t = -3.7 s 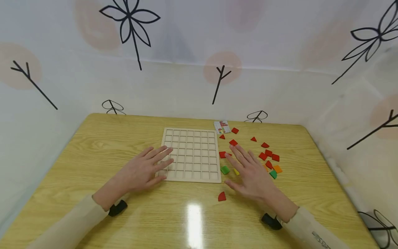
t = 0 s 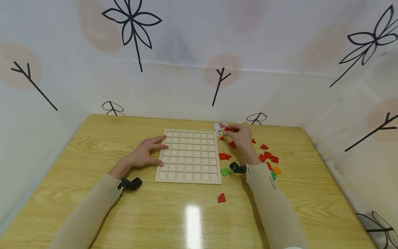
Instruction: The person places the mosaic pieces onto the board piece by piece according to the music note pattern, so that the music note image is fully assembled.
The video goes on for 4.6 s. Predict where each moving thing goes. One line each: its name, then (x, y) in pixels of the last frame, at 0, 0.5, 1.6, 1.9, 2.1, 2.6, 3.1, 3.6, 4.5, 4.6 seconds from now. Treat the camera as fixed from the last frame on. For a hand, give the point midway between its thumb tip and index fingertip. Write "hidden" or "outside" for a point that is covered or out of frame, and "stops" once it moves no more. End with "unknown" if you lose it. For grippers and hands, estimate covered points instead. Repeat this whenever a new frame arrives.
red square mosaic tile: (227, 129) (204, 133) (191, 135) stops
right hand: (232, 130) (209, 134) (197, 136) (197, 135) (197, 135) (196, 135) (200, 132) (223, 133) (229, 138) (229, 138)

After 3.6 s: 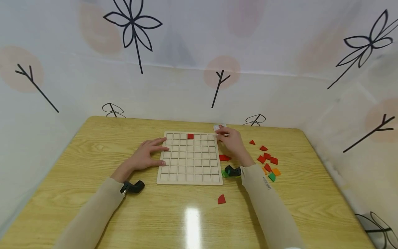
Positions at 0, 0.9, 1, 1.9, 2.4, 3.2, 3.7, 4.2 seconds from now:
red triangle mosaic tile: (222, 140) (223, 139) (222, 139) (223, 138) (211, 135) (197, 136) stops
right hand: (222, 134) (228, 139) (228, 139) (228, 139) (216, 135) (203, 135) stops

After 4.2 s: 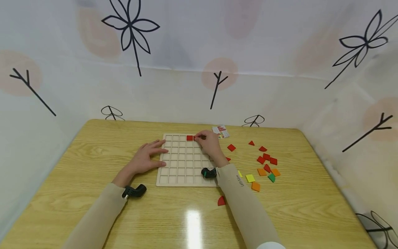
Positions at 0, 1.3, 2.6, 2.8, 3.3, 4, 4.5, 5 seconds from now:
red square mosaic tile: (231, 147) (231, 147) (231, 147) (231, 148) (231, 147) (229, 146) (224, 140) (205, 139)
right hand: (200, 138) (219, 134) (238, 145) (238, 146) (237, 147) (235, 147) (230, 141) (211, 139)

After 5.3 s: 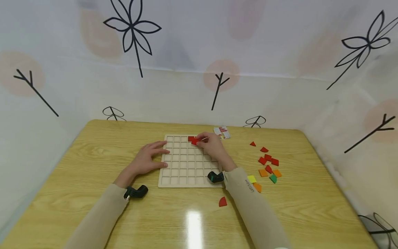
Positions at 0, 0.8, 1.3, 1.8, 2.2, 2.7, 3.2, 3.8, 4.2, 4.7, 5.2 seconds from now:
red square mosaic tile: (224, 160) (224, 160) (224, 160) (224, 160) (224, 160) (224, 160) (224, 159) (228, 152) (232, 146) (227, 141) (212, 140)
right hand: (201, 142) (198, 143) (197, 144) (199, 141) (208, 140) (229, 149) (228, 158) (233, 153) (235, 147) (233, 141) (218, 139)

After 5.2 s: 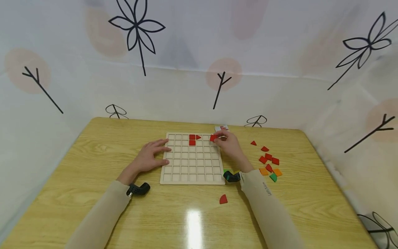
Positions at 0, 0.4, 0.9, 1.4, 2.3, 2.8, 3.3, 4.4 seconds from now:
red square mosaic tile: (213, 138) (201, 138) (199, 142) stops
right hand: (220, 138) (208, 138) (205, 140) (205, 141) (205, 142) (211, 137) (234, 137) (241, 150)

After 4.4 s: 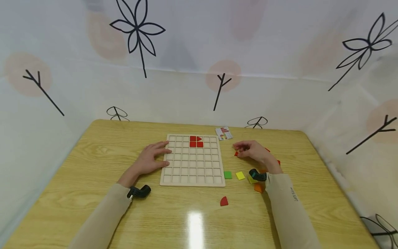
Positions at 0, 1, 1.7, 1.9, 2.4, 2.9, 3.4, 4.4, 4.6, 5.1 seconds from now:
red triangle mosaic tile: (236, 154) (234, 150) (234, 149) (235, 149) (231, 145) (216, 142) (206, 144) stops
right hand: (242, 151) (241, 151) (240, 151) (240, 151) (236, 147) (221, 142) (212, 145) (211, 144) (210, 145) (224, 142)

